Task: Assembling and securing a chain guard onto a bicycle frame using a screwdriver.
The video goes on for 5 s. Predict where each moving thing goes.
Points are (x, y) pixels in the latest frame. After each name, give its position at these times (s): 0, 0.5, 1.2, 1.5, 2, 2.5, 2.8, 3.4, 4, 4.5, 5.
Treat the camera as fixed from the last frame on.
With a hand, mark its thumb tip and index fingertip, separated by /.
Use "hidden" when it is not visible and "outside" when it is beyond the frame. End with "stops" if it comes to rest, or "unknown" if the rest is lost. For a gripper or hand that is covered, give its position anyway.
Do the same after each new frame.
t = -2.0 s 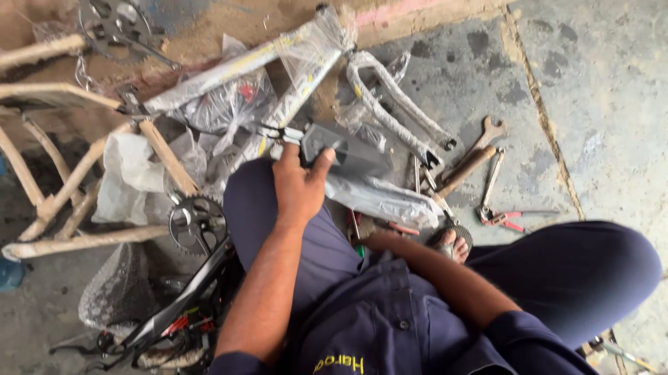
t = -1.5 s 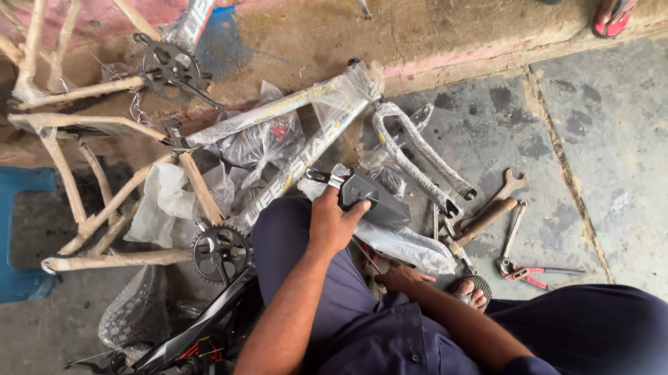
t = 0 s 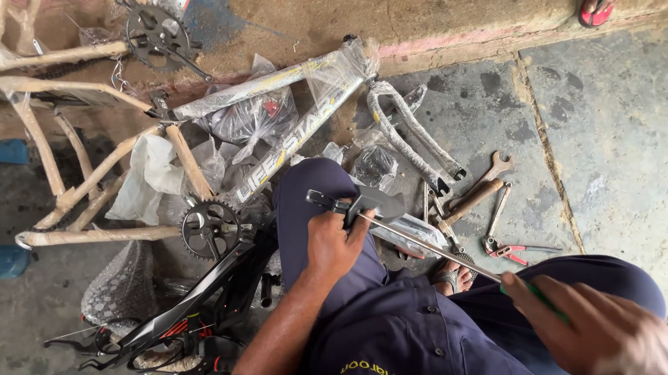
long black mudguard with metal bracket: (374, 205) (372, 208) (379, 212) (379, 213) (375, 211) (367, 217) (368, 216) (369, 219) (371, 220) stops
green-handled screwdriver: (485, 273) (484, 275) (476, 255) (483, 259) (481, 261) (490, 266) (479, 266) (477, 267) (469, 256) (470, 254) (470, 250)
left hand: (371, 211)/(361, 207) (375, 214)/(367, 212) (370, 207)/(358, 212) (371, 211)/(363, 211) (368, 214)/(359, 210) (362, 227)/(349, 210) (358, 227)/(350, 217) (359, 233)/(351, 225) (361, 233)/(354, 221) (367, 236)/(359, 223) (361, 228)/(358, 217)
right hand: (534, 317)/(510, 282) (529, 322)/(509, 274) (517, 300)/(498, 265) (538, 293)/(504, 264) (534, 288)/(509, 257) (542, 304)/(526, 268) (527, 300)/(509, 268) (513, 291)/(500, 263) (513, 292)/(493, 263) (497, 266)/(484, 245) (519, 282)/(496, 255)

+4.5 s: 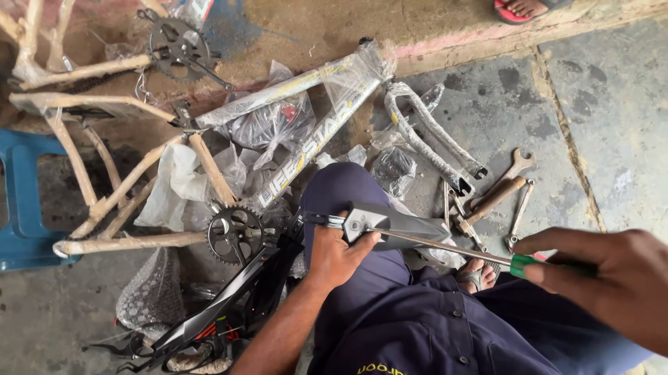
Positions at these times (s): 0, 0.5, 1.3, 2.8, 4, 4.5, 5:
long black mudguard with metal bracket: (388, 224) (389, 221) (384, 223) (387, 225) (384, 226) (381, 229) (233, 183)
green-handled screwdriver: (488, 257) (488, 254) (486, 258) (487, 254) (489, 246) (478, 245) (495, 148)
left hand: (380, 238)/(373, 225) (375, 230)/(372, 219) (372, 229)/(367, 218) (378, 234)/(372, 221) (373, 222)/(366, 220) (372, 222)/(364, 222) (161, 256)/(166, 259)
right hand: (517, 270)/(502, 248) (539, 287)/(516, 260) (542, 296)/(513, 257) (538, 285)/(519, 245) (542, 280)/(516, 247) (530, 272)/(510, 243) (491, 176)/(489, 158)

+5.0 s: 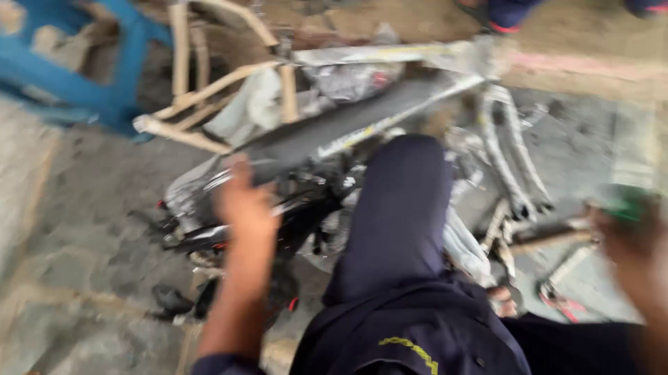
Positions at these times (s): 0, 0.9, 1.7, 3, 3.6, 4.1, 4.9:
long black mudguard with metal bracket: (334, 129) (393, 177) (307, 161) (317, 193) stops
black mudguard with red reflector: hidden (447, 222) (490, 217) (506, 190) (507, 207) (483, 209) (354, 153)
green-handled screwdriver: (618, 203) (481, 218) hidden hidden hidden hidden (490, 225)
translucent white plastic sleeve: (464, 248) (464, 248) (491, 218) (511, 192) (511, 212) (473, 207) (466, 241)
left hand: (255, 161)/(257, 167) (270, 181)/(287, 170) (235, 207)/(253, 198) (515, 204)/(504, 166) (519, 227)/(511, 211) (452, 127)/(464, 113) (218, 69)/(254, 66)
right hand: (598, 229)/(604, 212) (475, 218)/(484, 207) (518, 244)/(527, 212) (513, 228)/(537, 198) (486, 227)/(493, 213) (479, 244)/(486, 233) (515, 248)/(515, 237)

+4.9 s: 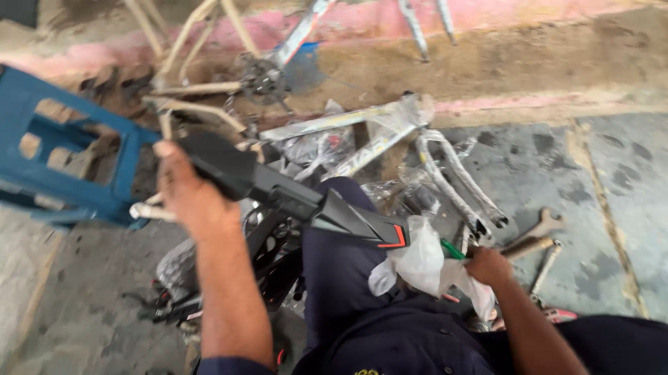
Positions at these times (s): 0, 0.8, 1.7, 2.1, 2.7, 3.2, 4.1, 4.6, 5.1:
black mudguard with red reflector: (287, 196) (341, 164) (333, 191) (312, 177) (334, 208) (403, 246) (361, 198) (318, 219) (305, 178)
green-handled screwdriver: (449, 248) hidden hidden (436, 239) (436, 239) (436, 239) (436, 239) (442, 254) (424, 243)
translucent white plastic sleeve: (428, 266) (443, 292) stops
left hand: (162, 148)/(193, 143) (366, 183)/(360, 173) (334, 172)/(329, 161) (315, 169)/(305, 155) (289, 206)/(267, 192) (405, 245)/(404, 225) (405, 269)/(398, 261) (325, 229)/(339, 221) (320, 201)/(315, 179)
right hand: (473, 263)/(472, 254) (403, 261)/(429, 214) (429, 250)/(431, 247) (389, 272)/(386, 266) (431, 255)/(439, 224) (432, 261)/(422, 242) (497, 212)/(492, 209) (444, 267)/(454, 260) (439, 260)/(440, 264)

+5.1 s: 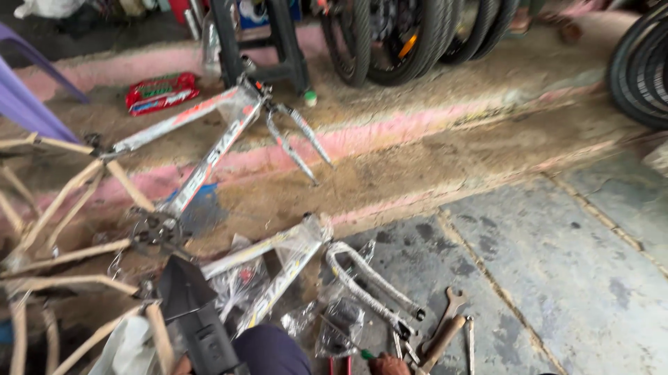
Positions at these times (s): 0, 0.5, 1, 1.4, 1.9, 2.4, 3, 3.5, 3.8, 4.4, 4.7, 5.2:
black mudguard with red reflector: (204, 333) (280, 340) outside outside outside outside outside outside outside outside outside outside
green-handled screwdriver: (357, 348) (374, 329) outside outside outside outside outside outside outside outside outside outside
left hand: (226, 354)/(216, 328) (289, 360)/(273, 329) outside outside outside outside outside outside outside outside/(281, 374) outside/(286, 372) outside
right hand: (377, 361)/(379, 366) (397, 355)/(395, 345) outside outside outside unknown

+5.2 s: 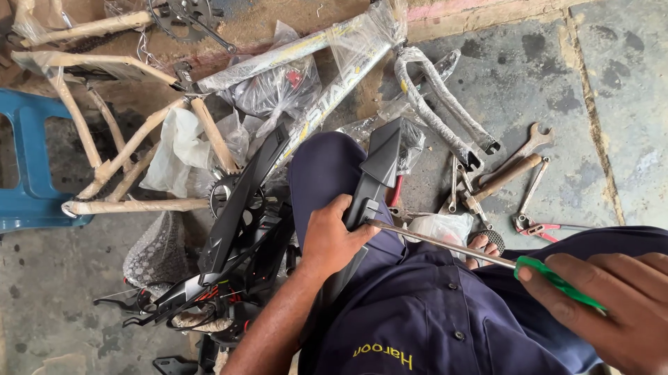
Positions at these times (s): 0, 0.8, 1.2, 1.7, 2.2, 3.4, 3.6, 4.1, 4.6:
black mudguard with red reflector: (363, 208) (362, 209) (365, 208) (364, 208) (367, 207) (231, 204) (192, 187) (195, 212) (198, 210)
green-handled screwdriver: (493, 258) (496, 252) (494, 264) (494, 265) (500, 254) (451, 188) (447, 182) (437, 176) (410, 172)
translucent white plastic sleeve: (440, 229) (440, 229) (440, 229) (440, 229) (440, 229) (440, 229) (440, 229) (440, 229) (421, 232)
left hand: (377, 228)/(356, 210) (380, 226)/(354, 211) (379, 223)/(356, 210) (381, 224)/(356, 215) (383, 223)/(358, 209) (263, 203)/(239, 195) (209, 200)/(184, 198) (247, 200)/(218, 182) (252, 198)/(221, 175)
right hand: (561, 306)/(524, 272) (541, 278)/(528, 254) (554, 304)/(521, 273) (545, 293)/(513, 275) (548, 289)/(530, 253) unknown

